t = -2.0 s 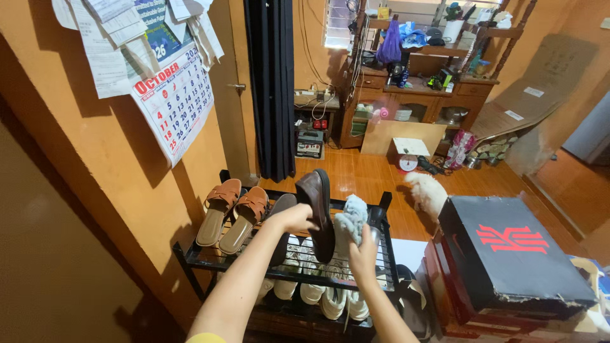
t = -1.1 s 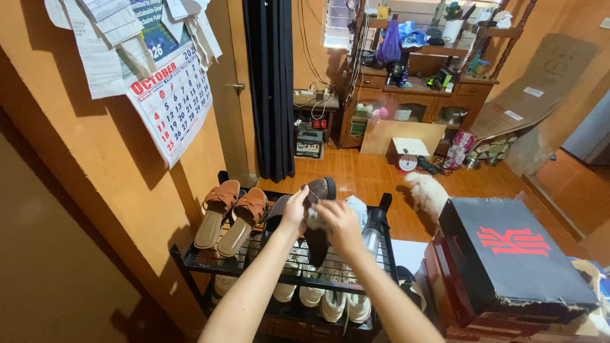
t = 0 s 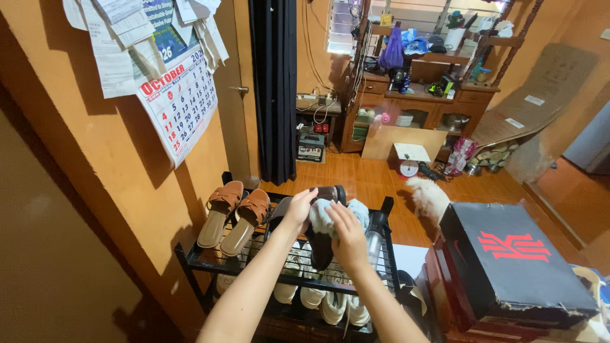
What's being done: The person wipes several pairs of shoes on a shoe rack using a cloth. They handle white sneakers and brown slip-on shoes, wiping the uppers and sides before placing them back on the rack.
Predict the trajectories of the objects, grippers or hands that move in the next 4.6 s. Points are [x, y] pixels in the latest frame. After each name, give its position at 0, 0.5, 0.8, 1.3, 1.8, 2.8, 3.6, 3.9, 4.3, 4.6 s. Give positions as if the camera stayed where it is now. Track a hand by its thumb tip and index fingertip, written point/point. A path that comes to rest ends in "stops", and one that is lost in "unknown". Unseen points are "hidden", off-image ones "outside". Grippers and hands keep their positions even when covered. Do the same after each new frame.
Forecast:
dark brown slip-on shoe: [320, 232] [313, 221] [316, 223] [318, 227] [323, 231] [306, 232] [311, 215] [315, 219] [309, 205] [320, 203]
light blue-gray cloth: [324, 216] [337, 238] [337, 242] [334, 245] [343, 188] [315, 213] [316, 233] [314, 249] [322, 293] [337, 252]
left hand: [314, 189]/[323, 191] [301, 190]/[311, 190] [318, 196]/[320, 192] [327, 197]/[324, 195] [327, 222]/[326, 198] [307, 192]/[307, 189] [316, 194]/[313, 188] [316, 193]/[316, 185] [302, 180]/[289, 170] [323, 192]/[292, 176]
right hand: [338, 233]/[327, 210] [348, 238]/[342, 219] [344, 233]/[341, 197] [338, 237]/[342, 200] [354, 205]/[349, 186] [334, 226]/[323, 205] [328, 251]/[316, 232] [315, 271]/[301, 251] [332, 302]/[325, 281] [348, 251]/[338, 242]

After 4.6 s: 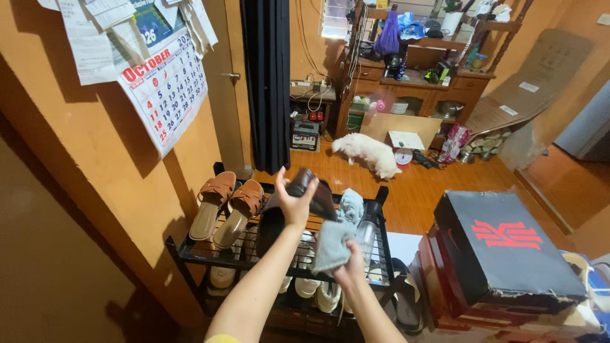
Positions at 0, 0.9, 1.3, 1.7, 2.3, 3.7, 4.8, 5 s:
dark brown slip-on shoe: [315, 197] [310, 216] [301, 262] stops
light blue-gray cloth: [333, 246] [350, 237] [343, 242] [320, 232] [301, 257] [305, 236] [305, 226] [298, 216]
left hand: [319, 186]/[288, 169] [317, 268]/[319, 241] [333, 242]/[322, 224] [301, 206]/[306, 208] [309, 232]/[308, 219] [288, 221]/[295, 225] [284, 206]/[281, 202] [281, 193]/[288, 196]
right hand: [344, 245]/[334, 236] [355, 234]/[355, 228] [347, 235]/[348, 226] [349, 230]/[343, 224] [314, 239]/[304, 240] [358, 197]/[340, 189] [328, 213]/[332, 198] [326, 203]/[326, 197]

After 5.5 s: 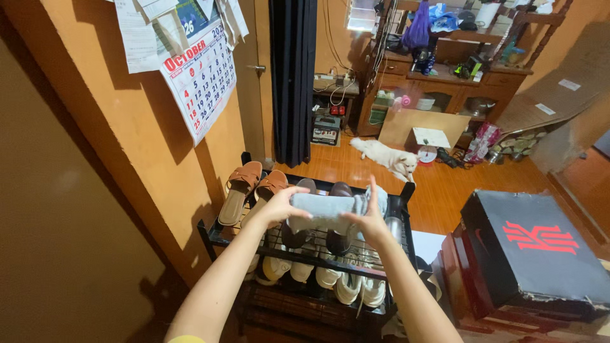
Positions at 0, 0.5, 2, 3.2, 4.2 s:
dark brown slip-on shoe: [296, 225] [296, 225] [305, 198] [293, 197] [275, 215]
light blue-gray cloth: [325, 212] [330, 214] [377, 201] [315, 172] [319, 184]
left hand: [310, 216]/[310, 192] [303, 189]/[310, 191] [307, 187]/[315, 186] [266, 188]/[305, 180] [303, 219]/[317, 197]
right hand: [343, 216]/[358, 187] [361, 209]/[354, 202] [382, 209]/[386, 195] [308, 190]/[307, 169] [324, 178]/[316, 171]

